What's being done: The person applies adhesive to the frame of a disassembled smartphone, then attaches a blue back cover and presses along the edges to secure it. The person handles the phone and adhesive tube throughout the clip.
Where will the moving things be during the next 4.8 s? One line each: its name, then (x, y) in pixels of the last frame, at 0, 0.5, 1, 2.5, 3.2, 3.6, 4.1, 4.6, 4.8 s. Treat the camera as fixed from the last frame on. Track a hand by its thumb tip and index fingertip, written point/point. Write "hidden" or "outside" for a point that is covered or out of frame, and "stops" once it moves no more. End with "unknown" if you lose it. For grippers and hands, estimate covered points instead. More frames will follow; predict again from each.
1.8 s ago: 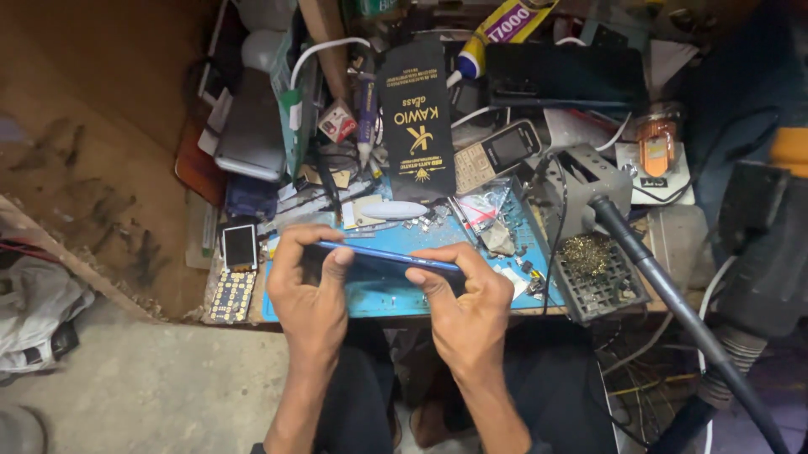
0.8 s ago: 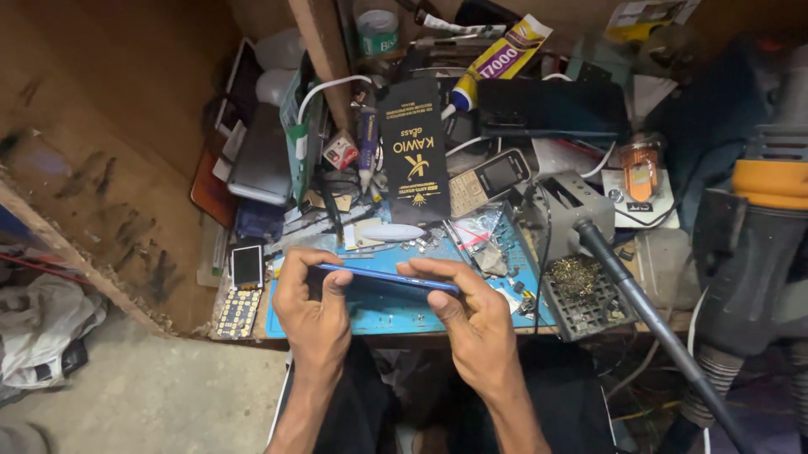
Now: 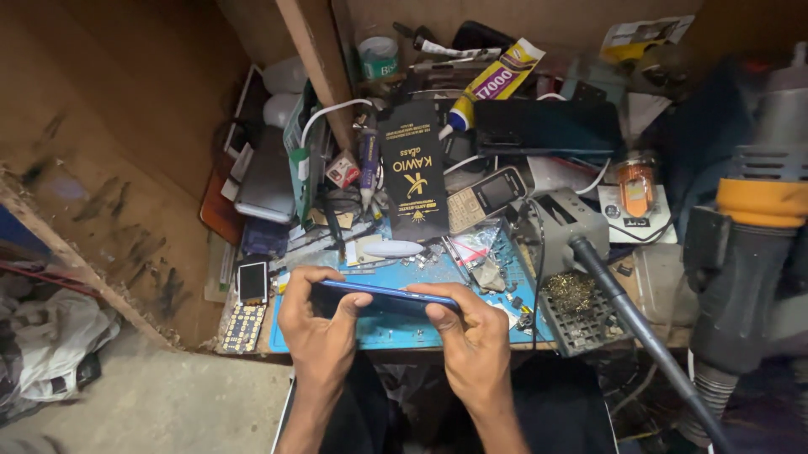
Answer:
blue smartphone: (384, 300) (382, 300) (384, 306) (387, 303) (391, 300) (393, 288) (402, 299) (404, 287) (408, 287)
left hand: (370, 287)/(338, 280) (368, 283)/(338, 258) (355, 284)/(336, 274) (330, 274)/(333, 255) (338, 277)/(346, 264) (324, 285)/(336, 274) (365, 335)/(352, 304) (376, 325)/(364, 303) (380, 334)/(372, 310)
right hand: (425, 303)/(413, 289) (439, 297)/(419, 281) (446, 289)/(424, 270) (434, 289)/(428, 282) (450, 281)/(437, 271) (454, 284)/(446, 259) (451, 282)/(436, 266) (421, 300)/(414, 283) (425, 296)/(422, 281)

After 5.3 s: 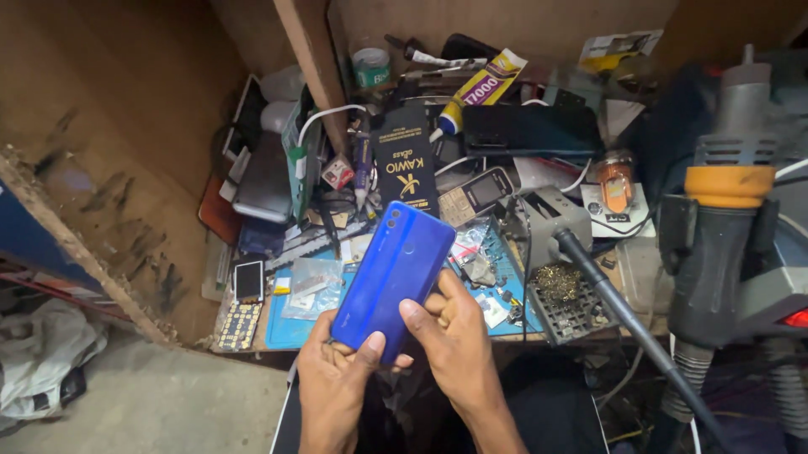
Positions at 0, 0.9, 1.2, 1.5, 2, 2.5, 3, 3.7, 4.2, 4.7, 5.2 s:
blue smartphone: (393, 281) (395, 269) (372, 303) (347, 308) (370, 303) (387, 313) (387, 316) (385, 318) (385, 311) (380, 316) (380, 316)
left hand: (383, 332)/(371, 310) (384, 328)/(374, 316) (349, 320)/(328, 287) (330, 319)/(311, 302) (348, 311)/(295, 268) (372, 299)/(350, 295) (374, 299)/(350, 302) (378, 302)/(354, 299) (383, 300)/(361, 294) (364, 303)/(361, 296) (377, 298)/(334, 289)
right hand: (403, 303)/(403, 276) (399, 311)/(390, 289) (395, 332)/(396, 312) (388, 330)/(391, 307) (423, 306)/(426, 291) (401, 310)/(419, 277) (401, 300)/(422, 298) (392, 301)/(416, 295) (382, 307)/(420, 291) (387, 298)/(422, 291) (387, 297)/(424, 291)

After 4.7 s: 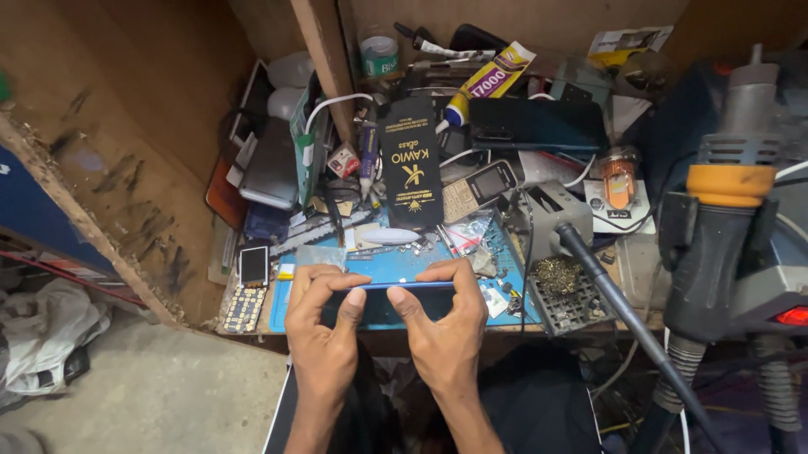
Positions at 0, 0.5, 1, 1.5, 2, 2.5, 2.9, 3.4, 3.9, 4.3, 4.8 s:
blue smartphone: (381, 304) (382, 304) (380, 302) (381, 296) (380, 296) (378, 288) (359, 282) (388, 287) (410, 291) (411, 295) (418, 309)
left hand: (366, 291)/(362, 284) (379, 286)/(337, 276) (356, 286)/(336, 280) (338, 286)/(339, 282) (335, 287)/(340, 285) (332, 281)/(328, 268) (316, 271)/(307, 260) (411, 290)/(397, 268) (426, 288)/(413, 282) (429, 292)/(418, 282) (424, 303)/(414, 298)
right hand: (388, 286)/(423, 281) (388, 286)/(425, 281) (389, 284)/(424, 281) (423, 279)/(421, 278) (447, 277)/(424, 275) (422, 277)/(420, 271) (401, 284)/(398, 276) (412, 281)/(417, 279) (419, 290)/(421, 265) (430, 286)/(419, 287) (438, 306)/(419, 269)

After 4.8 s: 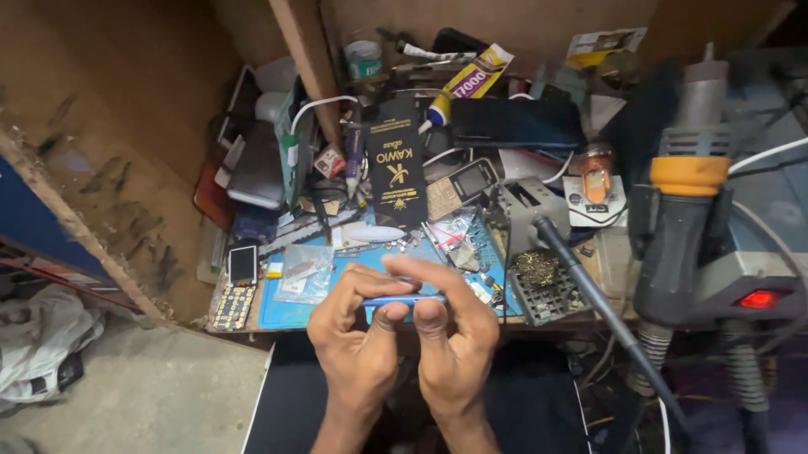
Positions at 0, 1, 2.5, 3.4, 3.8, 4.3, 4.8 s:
blue smartphone: (403, 303) (401, 296) (382, 313) (378, 317) (380, 315) (394, 304) (396, 297)
left hand: (408, 297)/(400, 293) (380, 296)/(400, 281) (371, 259)/(380, 243) (367, 250)/(366, 255) (350, 245)/(371, 261) (375, 289)/(381, 283) (371, 293)/(380, 284)
right hand: (419, 298)/(404, 265) (428, 297)/(405, 266) (393, 283)/(405, 248) (387, 285)/(400, 250) (390, 285)/(402, 250) (408, 277)/(422, 244) (418, 273)/(417, 251)

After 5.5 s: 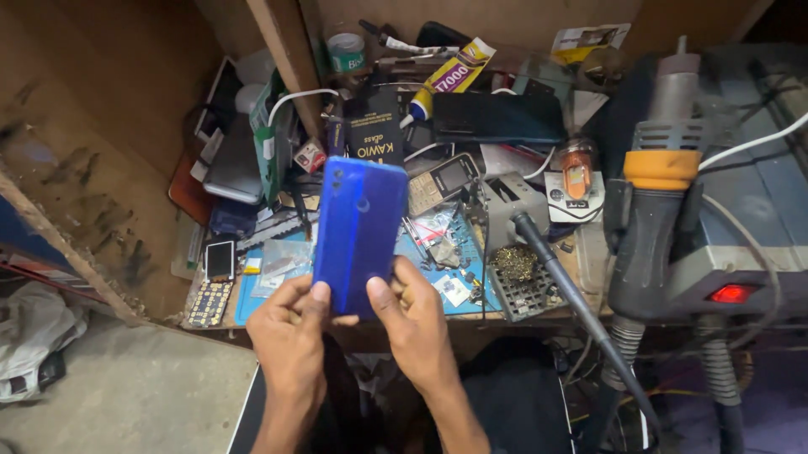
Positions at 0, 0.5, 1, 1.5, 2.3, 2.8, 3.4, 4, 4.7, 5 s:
blue smartphone: (357, 238) (367, 237) (369, 261) (371, 284) (381, 284) (382, 284) (379, 283) (378, 282) (380, 283) (370, 282)
left hand: (324, 282)/(331, 276) (338, 291)/(338, 273) (302, 275)/(308, 256) (318, 285)/(330, 269) (353, 274)/(339, 275) (352, 274)/(338, 277) (348, 274)/(335, 275) (348, 275)/(334, 274) (347, 280)/(335, 262) (317, 277)/(328, 270)
right hand: (373, 279)/(361, 270) (373, 284)/(373, 290) (396, 268)/(430, 231) (384, 276)/(404, 264) (402, 278)/(426, 252) (416, 275)/(420, 257) (436, 273)/(416, 268) (435, 271)/(416, 257) (408, 278)/(416, 274) (402, 277)/(408, 271)

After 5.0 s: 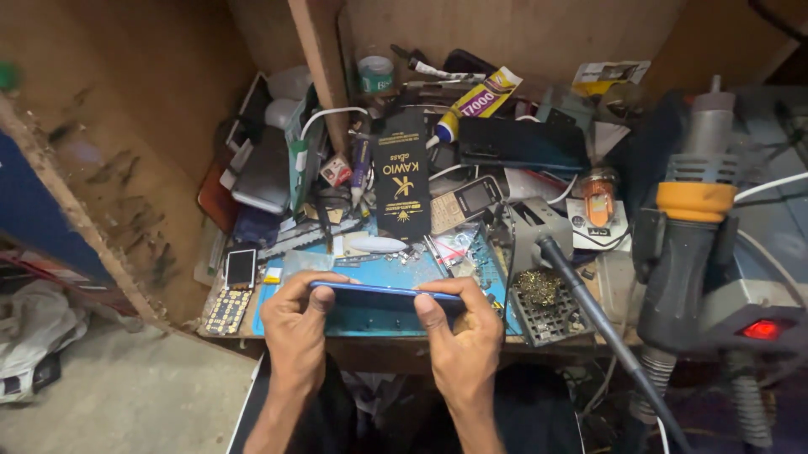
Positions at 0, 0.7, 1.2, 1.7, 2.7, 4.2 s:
blue smartphone: (385, 298) (370, 285) (384, 289) (389, 290) (378, 295) (381, 266)
left hand: (332, 289)/(342, 283) (315, 277)/(309, 262) (375, 281)/(365, 257) (411, 281)/(397, 258) (404, 291)/(361, 276) (357, 274)/(356, 258)
right hand: (418, 295)/(423, 289) (398, 305)/(410, 281) (411, 296)/(420, 297) (416, 293)/(417, 296) (418, 293)/(409, 292) (397, 301)/(411, 270)

